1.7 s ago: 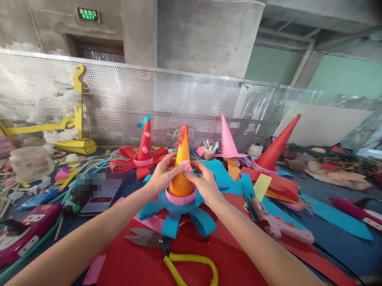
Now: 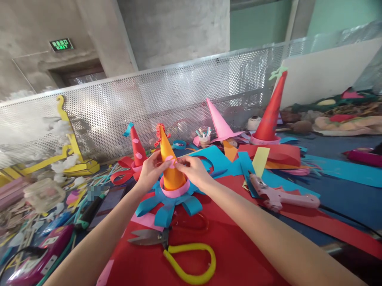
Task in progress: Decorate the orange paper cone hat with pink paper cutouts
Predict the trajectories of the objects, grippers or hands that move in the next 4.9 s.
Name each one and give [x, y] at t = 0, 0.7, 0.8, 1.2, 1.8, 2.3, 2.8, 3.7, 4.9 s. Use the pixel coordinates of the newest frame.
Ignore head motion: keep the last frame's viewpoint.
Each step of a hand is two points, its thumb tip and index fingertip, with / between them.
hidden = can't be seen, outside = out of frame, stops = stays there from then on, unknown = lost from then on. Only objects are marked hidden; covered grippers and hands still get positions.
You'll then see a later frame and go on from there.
right hand: [175, 165]/[179, 167] [181, 157]/[182, 162] [189, 153]/[188, 158] [184, 170]/[184, 168] [176, 164]/[178, 168] [176, 166]/[179, 170] [175, 168]/[178, 162] [174, 168]/[172, 161] [174, 168]/[174, 162]

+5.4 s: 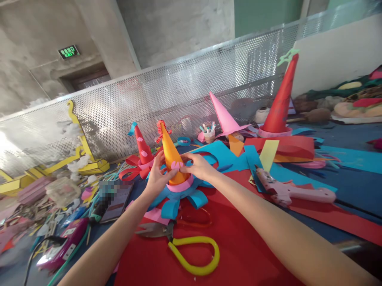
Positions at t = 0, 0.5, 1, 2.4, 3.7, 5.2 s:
orange paper cone hat with blue loops: [176, 172] [177, 171] [177, 172] [176, 172] [174, 171] [163, 176]
small pink paper cutout: [177, 166] [178, 167] [178, 167] [178, 167] [177, 168] [162, 177]
left hand: [177, 168]/[166, 152] [177, 169]/[165, 153] [178, 169]/[166, 153] [176, 170]/[170, 156] [177, 168]/[171, 154] [160, 178]/[161, 176]
right hand: [180, 170]/[177, 160] [197, 143]/[193, 145] [182, 171]/[185, 171] [181, 172]/[176, 159] [180, 171]/[173, 160] [164, 179]/[170, 176]

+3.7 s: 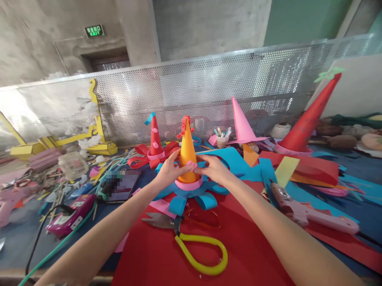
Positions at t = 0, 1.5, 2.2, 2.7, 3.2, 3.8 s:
orange paper cone hat with blue loops: [188, 168] [180, 171] [185, 168] [187, 169] stops
small pink paper cutout: [192, 166] [179, 172] [191, 155] [192, 162] stops
left hand: [192, 167]/[188, 152] [178, 173]/[177, 171] [182, 171]/[175, 151] [193, 169]/[186, 149] [193, 164]/[187, 150] [192, 168]/[186, 153]
right hand: [194, 170]/[188, 157] [181, 175]/[186, 173] [193, 158]/[197, 157] [193, 164]/[198, 165] [194, 165]/[197, 164] [191, 167]/[191, 159]

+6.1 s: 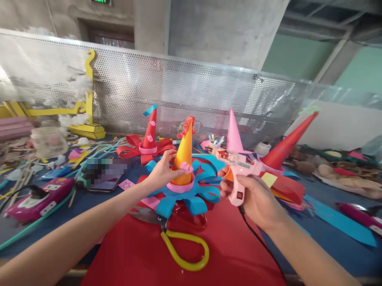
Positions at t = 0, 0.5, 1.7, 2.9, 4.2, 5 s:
small pink paper cutout: [186, 168] [183, 165] [181, 165] [174, 156] [185, 163] hidden
pink hot glue gun: [240, 168] [218, 164] [240, 177] [215, 174] [216, 179] [224, 176]
left hand: [186, 170]/[178, 154] [183, 167]/[174, 161] [183, 167]/[177, 168] [174, 159]/[172, 158] [183, 163]/[174, 154] [188, 158]/[182, 144]
right hand: [234, 176]/[226, 173] [209, 169]/[207, 172] [247, 166]/[236, 164] [209, 182]/[207, 178] [210, 187]/[208, 184] [214, 182]/[213, 181]

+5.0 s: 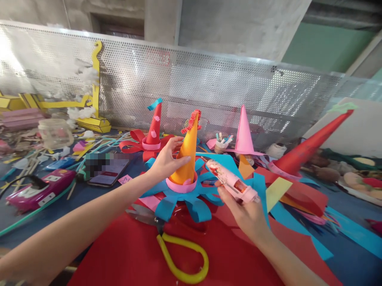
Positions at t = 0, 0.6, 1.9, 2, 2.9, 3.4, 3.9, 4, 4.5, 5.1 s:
pink hot glue gun: [232, 182] [243, 209] [244, 217] stops
left hand: [191, 158]/[185, 142] [182, 179]/[181, 151] [170, 171]/[173, 150] [169, 170]/[172, 150] [192, 169]/[185, 148] [192, 164]/[186, 149] [191, 162]/[186, 150] [190, 161]/[185, 149] [188, 159]/[185, 149] [190, 167]/[185, 149]
right hand: [220, 187]/[218, 185] [257, 223]/[248, 211] [202, 163]/[197, 166] [197, 163]/[194, 166] [199, 164]/[203, 159] [189, 168]/[188, 159] [186, 167]/[185, 162] [185, 167]/[185, 162] [185, 167]/[186, 163] [185, 166]/[184, 160]

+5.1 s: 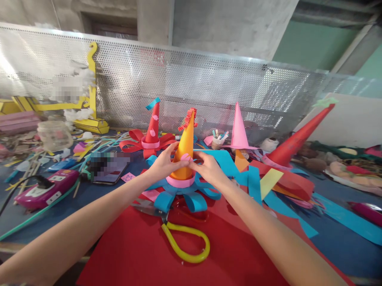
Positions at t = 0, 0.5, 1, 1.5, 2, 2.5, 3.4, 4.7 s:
pink hot glue gun: [240, 202] [240, 202] [240, 202] [240, 202] [240, 199] [264, 174] [227, 167] [229, 171]
left hand: [190, 161]/[184, 144] [190, 161]/[185, 144] [189, 163]/[184, 146] [188, 163]/[184, 146] [188, 163]/[184, 146] [187, 163]/[184, 147] [187, 162]/[180, 157] [189, 158]/[178, 146]
right hand: [185, 160]/[184, 155] [186, 162]/[184, 155] [188, 164]/[184, 154] [223, 174]/[220, 171] [245, 207]/[240, 198] [269, 179]/[254, 175] [217, 175]/[214, 173] [219, 177]/[216, 177]

